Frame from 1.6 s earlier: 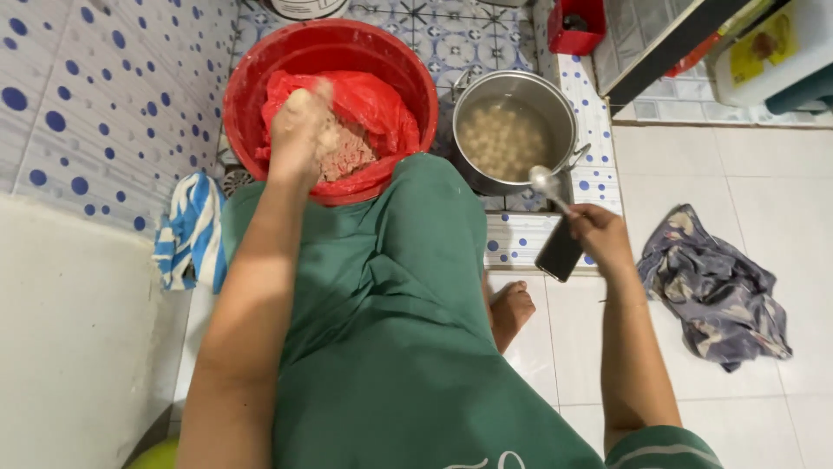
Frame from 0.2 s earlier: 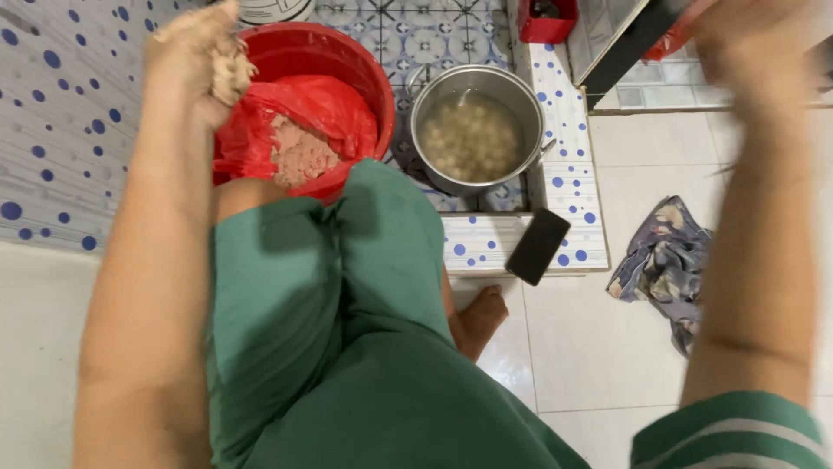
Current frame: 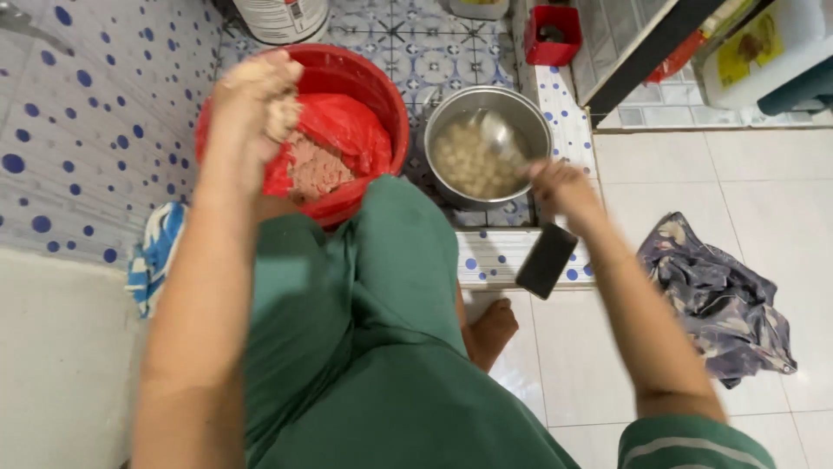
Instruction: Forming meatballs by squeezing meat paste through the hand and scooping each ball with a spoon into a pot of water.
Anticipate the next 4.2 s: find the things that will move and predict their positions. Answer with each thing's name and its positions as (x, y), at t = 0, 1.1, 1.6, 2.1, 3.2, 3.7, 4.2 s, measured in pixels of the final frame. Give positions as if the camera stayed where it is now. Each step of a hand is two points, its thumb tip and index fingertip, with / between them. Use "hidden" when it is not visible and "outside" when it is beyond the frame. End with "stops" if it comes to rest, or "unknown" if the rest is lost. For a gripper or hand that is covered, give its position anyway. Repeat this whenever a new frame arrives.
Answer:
metal spoon: (508, 147) (482, 211) (478, 204) hidden (466, 125) (339, 196) (310, 206)
handful of meat paste: (279, 111) (285, 142) (280, 146) (275, 142) (291, 124) (272, 125) (271, 124)
left hand: (289, 69)/(281, 58) (294, 116)/(280, 111) (234, 84)/(272, 123) (279, 120)/(271, 108) (307, 106)/(294, 93) (294, 108)/(270, 110) (288, 123)/(272, 119)
right hand: (542, 171)/(532, 173) (486, 236)/(477, 241) (479, 236)/(472, 238) (462, 240)/(455, 235) (469, 160)/(457, 165) (343, 218)/(337, 222) (321, 227)/(315, 233)

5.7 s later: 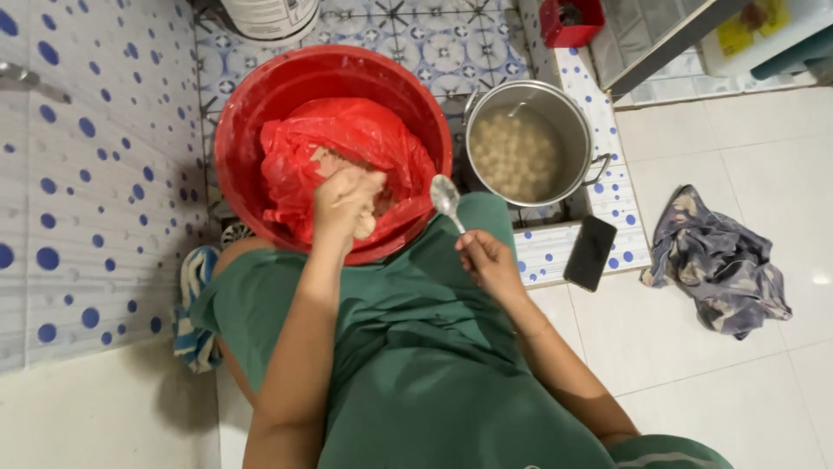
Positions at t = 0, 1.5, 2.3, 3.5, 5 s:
metal spoon: (452, 211) (355, 172) (402, 196) (519, 164) (532, 158)
pale meatball: hidden (344, 190) (388, 186) hidden hidden
left hand: (372, 179)/(368, 181) (366, 202)/(360, 200) (366, 209)/(362, 204) (364, 204)/(357, 214) (358, 199)/(352, 207)
right hand: (467, 237)/(458, 246) (392, 194)/(373, 181) (428, 209)/(419, 202) (531, 179)/(527, 176) (543, 184)/(542, 170)

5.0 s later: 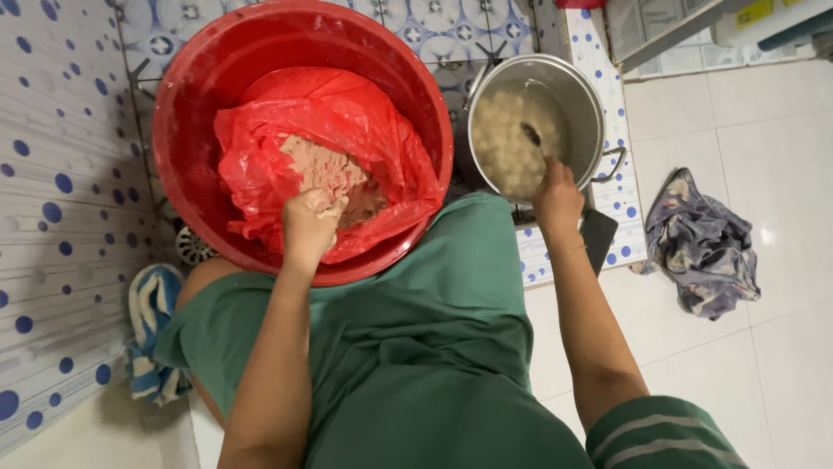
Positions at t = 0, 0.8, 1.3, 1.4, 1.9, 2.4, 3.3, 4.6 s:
metal spoon: (538, 143) (444, 172) (374, 236) (377, 233) (405, 191) (415, 170) stops
handful of meat paste: (327, 210) (313, 213) (339, 204) (338, 202) (306, 204) (312, 207) (326, 210) (329, 214)
left hand: (339, 196)/(333, 206) (319, 178)/(301, 187) (359, 202)/(355, 190) (367, 207)/(361, 203) (318, 187)/(314, 184) (336, 203)/(316, 189) (355, 210)/(342, 200) (351, 215)/(341, 222)
right hand: (549, 174)/(548, 158) (477, 204)/(468, 190) (398, 239)/(392, 240) (398, 235)/(391, 237) (433, 211)/(422, 203) (435, 195)/(425, 185) (432, 190)/(422, 181) (432, 189)/(422, 180)

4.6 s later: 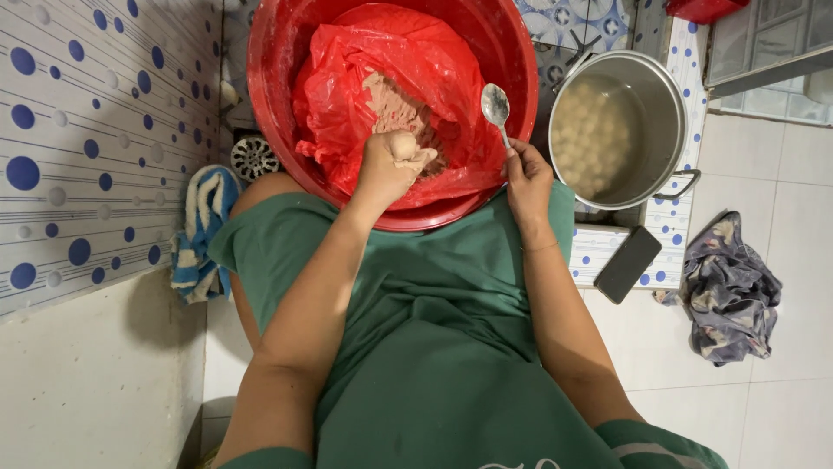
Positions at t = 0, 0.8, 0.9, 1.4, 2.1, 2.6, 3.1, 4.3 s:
metal spoon: (501, 124) (499, 122) (498, 123) (499, 121) (499, 122) (498, 124) (456, 141) (548, 146)
handful of meat paste: (406, 149) (409, 147) (411, 149) (412, 151) (411, 151) (423, 153) (428, 166) (410, 158)
pale meatball: hidden hidden hidden hidden hidden hidden (420, 148) (540, 125)
left hand: (427, 156)/(415, 159) (443, 164)/(432, 146) (440, 162)/(426, 152) (434, 139)/(430, 150) (433, 159)/(415, 165) (448, 159)/(440, 142) (445, 164)/(429, 167) (418, 160)/(413, 159)
right hand: (512, 151)/(505, 140) (511, 149)/(504, 140) (511, 149)/(503, 140) (510, 150)/(503, 138) (511, 150)/(503, 139) (515, 158)/(506, 143) (483, 173)/(471, 156) (563, 173)/(558, 162)

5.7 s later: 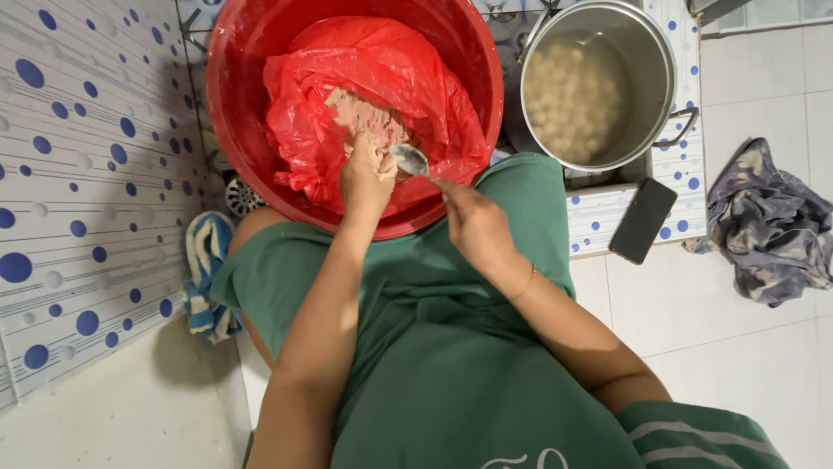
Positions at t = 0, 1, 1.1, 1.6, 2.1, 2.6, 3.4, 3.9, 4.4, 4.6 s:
metal spoon: (422, 171) (413, 185) (412, 187) (429, 181) (414, 184) (406, 186) (397, 193) (381, 191) (441, 170) (447, 166)
handful of meat paste: (381, 164) (386, 196) (386, 196) (378, 177) (379, 177) (371, 177) (367, 170) (369, 175) (352, 160) (366, 159)
left hand: (385, 160)/(375, 152) (374, 128)/(402, 167) (388, 140)/(398, 168) (363, 127)/(361, 160) (363, 128)/(360, 159) (355, 125)/(354, 155) (364, 144)/(361, 137) (354, 154)/(366, 159) (353, 130)/(349, 142) (385, 142)/(369, 148)
right hand: (449, 200)/(435, 182) (443, 214)/(428, 199) (442, 213)/(427, 201) (452, 208)/(440, 196) (436, 207)/(426, 195) (428, 216)/(414, 195) (436, 225)/(412, 205) (428, 219)/(403, 201) (467, 201)/(452, 182) (470, 195)/(459, 179)

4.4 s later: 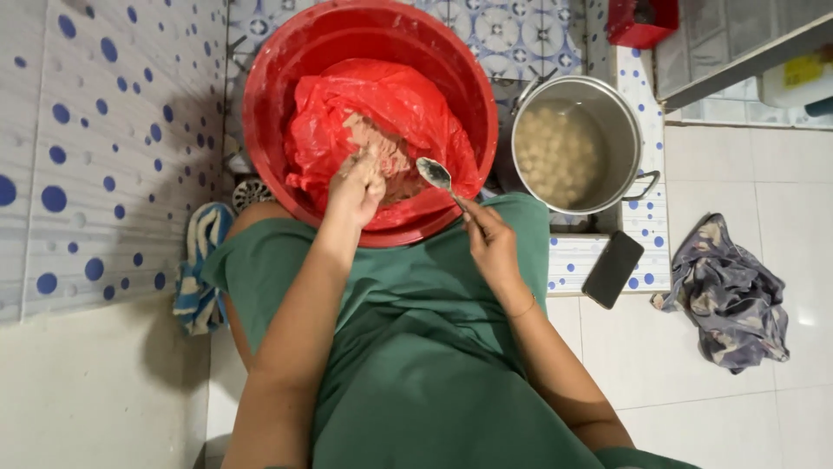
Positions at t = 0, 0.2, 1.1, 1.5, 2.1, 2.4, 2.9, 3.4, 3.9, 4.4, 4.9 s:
metal spoon: (446, 188) (451, 189) (442, 184) (441, 183) (442, 185) (441, 185) (440, 184) (439, 185) (452, 176) (412, 165) (396, 172)
handful of meat paste: (368, 173) (382, 172) (377, 173) (368, 169) (377, 168) (373, 175) (383, 175) (379, 178) (387, 170) (391, 178) (387, 177)
left hand: (373, 148)/(368, 157) (400, 160)/(386, 163) (400, 168)/(394, 160) (406, 167)/(381, 181) (410, 176)/(400, 165) (402, 176)/(386, 184) (412, 172)/(404, 171) (404, 180)/(392, 183) (419, 172)/(411, 172) (422, 188)/(404, 190) (409, 180)/(399, 183)
right hand: (466, 218)/(455, 199) (468, 217)/(460, 201) (457, 211)/(452, 195) (457, 210)/(450, 194) (458, 211)/(451, 195) (457, 211)/(451, 195) (457, 212)/(450, 196) (456, 211)/(449, 195) (472, 205)/(465, 188) (442, 193)/(423, 175) (428, 198)/(411, 183)

